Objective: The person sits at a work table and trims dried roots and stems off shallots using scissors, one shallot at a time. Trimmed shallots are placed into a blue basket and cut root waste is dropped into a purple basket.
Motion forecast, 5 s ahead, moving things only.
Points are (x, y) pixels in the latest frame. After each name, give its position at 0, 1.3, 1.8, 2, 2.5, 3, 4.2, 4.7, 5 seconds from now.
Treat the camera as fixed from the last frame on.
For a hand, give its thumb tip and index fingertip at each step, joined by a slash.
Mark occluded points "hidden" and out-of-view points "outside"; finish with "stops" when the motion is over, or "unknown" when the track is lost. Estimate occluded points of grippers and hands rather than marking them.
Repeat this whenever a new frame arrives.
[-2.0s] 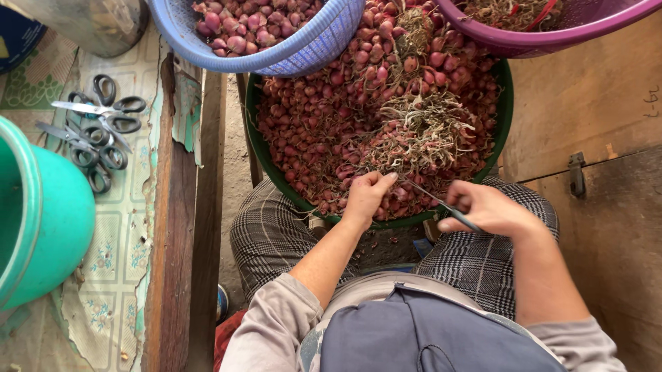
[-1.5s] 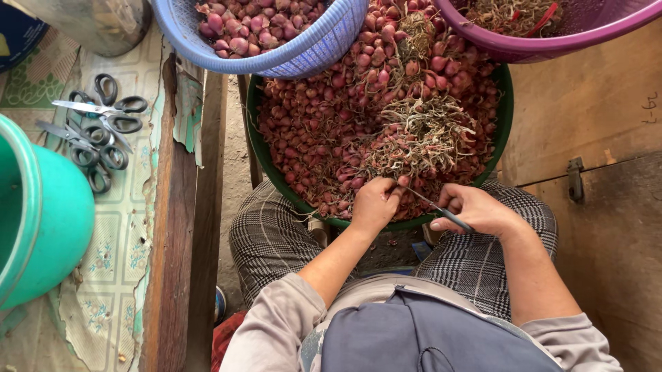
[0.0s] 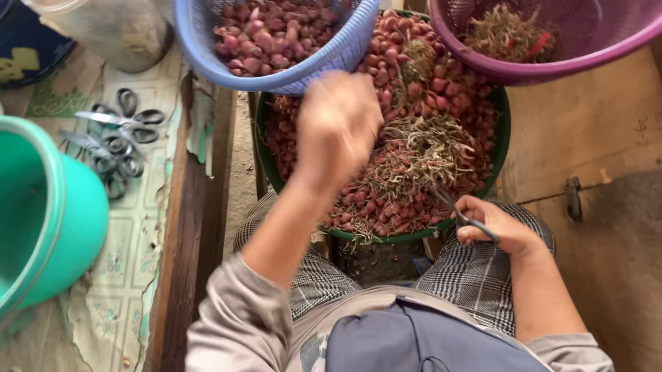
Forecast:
gray-handled scissors: (459, 216) (465, 216) (440, 218) (462, 211) (408, 144) (425, 145) (446, 198) (439, 189) (444, 196)
shallot bunch with tangled dried stems: (424, 155) (424, 155) (424, 155) (424, 155) (400, 138) (408, 136) (418, 141) stops
left hand: (378, 118)/(363, 96) (410, 202)/(404, 198) (421, 212)/(413, 213) (420, 206)/(419, 204) (375, 153)/(381, 139) (403, 167)/(390, 160) (388, 168)/(384, 170) (383, 169)/(379, 174) (401, 175)/(392, 173)
right hand: (460, 236)/(454, 217) (464, 241)/(479, 220) (431, 232)/(441, 216) (450, 231)/(451, 205) (400, 158)/(400, 135) (413, 164)/(422, 139) (439, 215)/(447, 204) (430, 203)/(435, 187) (437, 216)/(441, 198)

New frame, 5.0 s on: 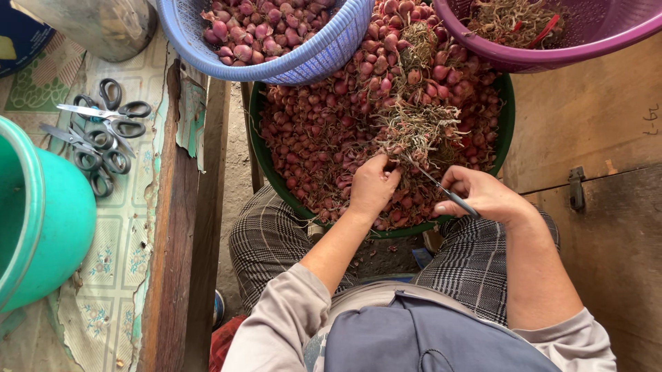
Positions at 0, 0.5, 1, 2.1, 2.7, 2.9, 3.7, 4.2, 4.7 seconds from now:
gray-handled scissors: (445, 190) (425, 189) (452, 187) (470, 166) (442, 165) (448, 162) (449, 183) (428, 174) (450, 205)
shallot bunch with tangled dried stems: (418, 133) (418, 133) (419, 132) (413, 147) (424, 137) (418, 134) (422, 132) (418, 135) (418, 137)
left hand: (400, 168)/(391, 166) (398, 175)/(394, 176) (401, 155)/(396, 152) (385, 69)/(373, 34) (394, 138)/(399, 130) (389, 144)/(388, 136) (395, 147)/(390, 138) (412, 176)/(411, 169) (389, 176)/(390, 179)
right hand: (437, 212)/(441, 192) (416, 202)/(424, 190) (448, 207)/(447, 191) (462, 186)/(464, 170) (425, 169)/(442, 148) (432, 177)/(443, 160) (442, 200)/(443, 191) (415, 174)/(430, 155) (448, 228)/(449, 210)

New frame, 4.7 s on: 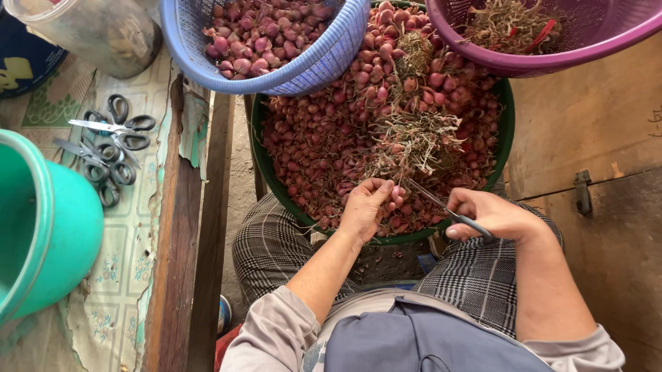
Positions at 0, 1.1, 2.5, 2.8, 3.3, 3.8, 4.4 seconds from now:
gray-handled scissors: (449, 211) (387, 159) (471, 147) (432, 178) (435, 214) (413, 209) (440, 215)
shallot bunch with tangled dried stems: (416, 144) (413, 145) (408, 159) (398, 154) stops
left hand: (388, 183)/(390, 186) (350, 178)/(344, 167) (382, 183)/(393, 166) (381, 200)/(386, 195) (392, 183)/(386, 173) (397, 199)/(384, 190) (399, 179)/(391, 175)
right hand: (447, 234)/(449, 216) (410, 180)/(389, 140) (439, 167)/(452, 142) (414, 183)/(433, 156) (425, 233)/(429, 220) (405, 224)/(413, 218) (437, 233)/(438, 222)

